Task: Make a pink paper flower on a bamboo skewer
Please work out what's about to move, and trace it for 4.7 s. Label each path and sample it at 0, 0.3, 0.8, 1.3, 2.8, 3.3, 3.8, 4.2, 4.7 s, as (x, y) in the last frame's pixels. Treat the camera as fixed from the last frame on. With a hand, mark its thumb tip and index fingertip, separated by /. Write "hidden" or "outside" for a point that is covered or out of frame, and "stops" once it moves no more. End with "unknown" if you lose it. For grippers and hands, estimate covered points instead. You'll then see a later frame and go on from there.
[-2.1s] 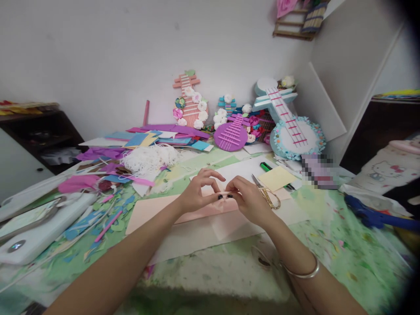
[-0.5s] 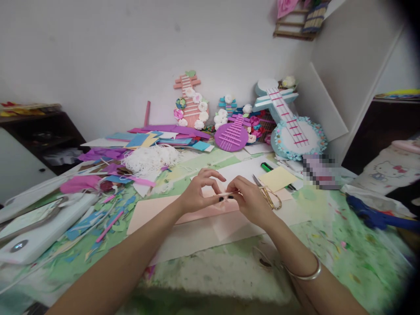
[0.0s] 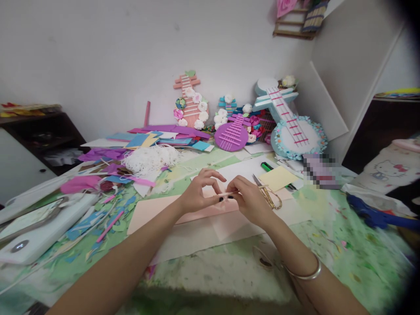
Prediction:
pale pink paper flower: (223, 203) (223, 203) (222, 201) (221, 199) (223, 197) (217, 197) (217, 191) (224, 191) (223, 196)
bamboo skewer: (232, 193) (232, 193) (231, 194) hidden (231, 190) (240, 188) (240, 181) (240, 184) (233, 186)
left hand: (225, 197)/(219, 197) (225, 198)/(219, 197) (222, 196)/(219, 196) (223, 191)/(224, 192) (223, 193)/(226, 190) (219, 190)/(222, 191) (217, 187)/(221, 171) (223, 195)/(234, 173) (228, 194)/(227, 165)
right hand: (237, 193)/(232, 196) (236, 193)/(231, 196) (235, 194)/(229, 196) (231, 192)/(226, 194) (236, 191)/(229, 191) (246, 188)/(238, 187) (238, 186)/(235, 186) (230, 188)/(228, 189) (227, 195)/(227, 195)

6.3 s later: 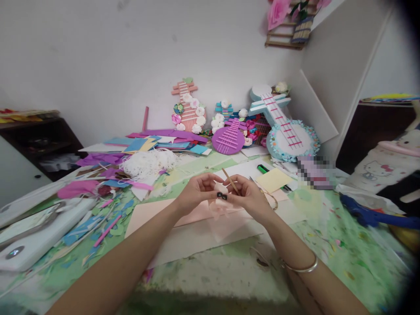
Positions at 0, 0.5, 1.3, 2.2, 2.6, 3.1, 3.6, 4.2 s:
pale pink paper flower: (220, 196) (222, 196) (220, 199) (218, 206) (218, 206) (219, 209) (218, 205) (217, 202)
left hand: (222, 193)/(222, 183) (224, 196)/(224, 180) (222, 192)/(222, 180) (224, 192)/(225, 185) (223, 192)/(225, 187) (224, 191)/(222, 191) stops
right hand: (224, 196)/(226, 187) (225, 192)/(229, 193) (224, 192)/(229, 194) (230, 190)/(225, 185) (230, 190)/(223, 185) (226, 193)/(223, 194) (231, 192)/(226, 193) (230, 191)/(229, 193)

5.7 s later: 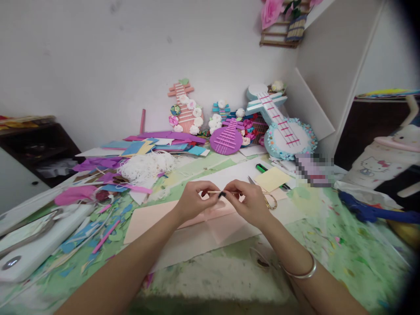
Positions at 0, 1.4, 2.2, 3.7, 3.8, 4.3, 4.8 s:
pale pink paper flower: (216, 202) (216, 201) (216, 198) (218, 199) (218, 199) (219, 197) (218, 193)

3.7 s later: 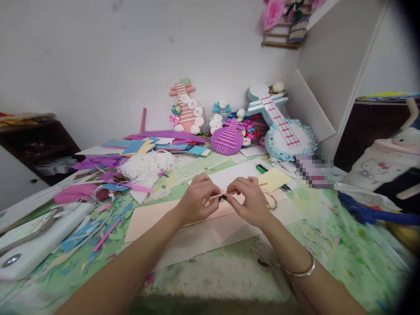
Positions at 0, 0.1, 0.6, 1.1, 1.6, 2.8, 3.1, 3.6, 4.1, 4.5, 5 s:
pale pink paper flower: (219, 199) (219, 199) (219, 197) (219, 193) (220, 188) (220, 185) (220, 185) (220, 186) (219, 192) (217, 196) (215, 196)
left hand: (216, 197)/(218, 198) (216, 197)/(218, 198) (214, 197)/(218, 198) (214, 196)/(218, 196) (215, 194)/(219, 194) (214, 192)/(220, 194) (215, 192)/(219, 193) (213, 193)/(217, 194) (213, 194)/(215, 196) (216, 189)/(217, 195) (217, 187)/(219, 196)

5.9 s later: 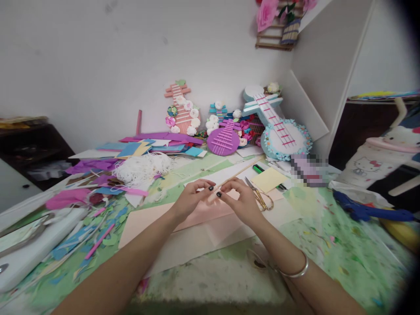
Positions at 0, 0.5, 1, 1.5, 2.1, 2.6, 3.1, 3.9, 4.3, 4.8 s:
pale pink paper flower: (212, 195) (212, 196) (214, 198) (214, 198) (214, 200) (213, 201) (211, 198) (216, 206) stops
left hand: (214, 189)/(213, 194) (213, 185)/(219, 189) (217, 190)/(214, 199) (215, 189)/(216, 196) (218, 191)/(218, 199) (217, 192)/(215, 202) (216, 191)/(214, 199) (220, 196)/(218, 201) (219, 198)/(216, 202) (217, 199)/(214, 202)
right hand: (220, 192)/(222, 193) (220, 196)/(222, 195) (216, 197)/(219, 197) (218, 195)/(218, 198) (216, 202)/(217, 200) (215, 204)/(218, 202) (232, 180)/(231, 182) (232, 182)/(234, 184) stops

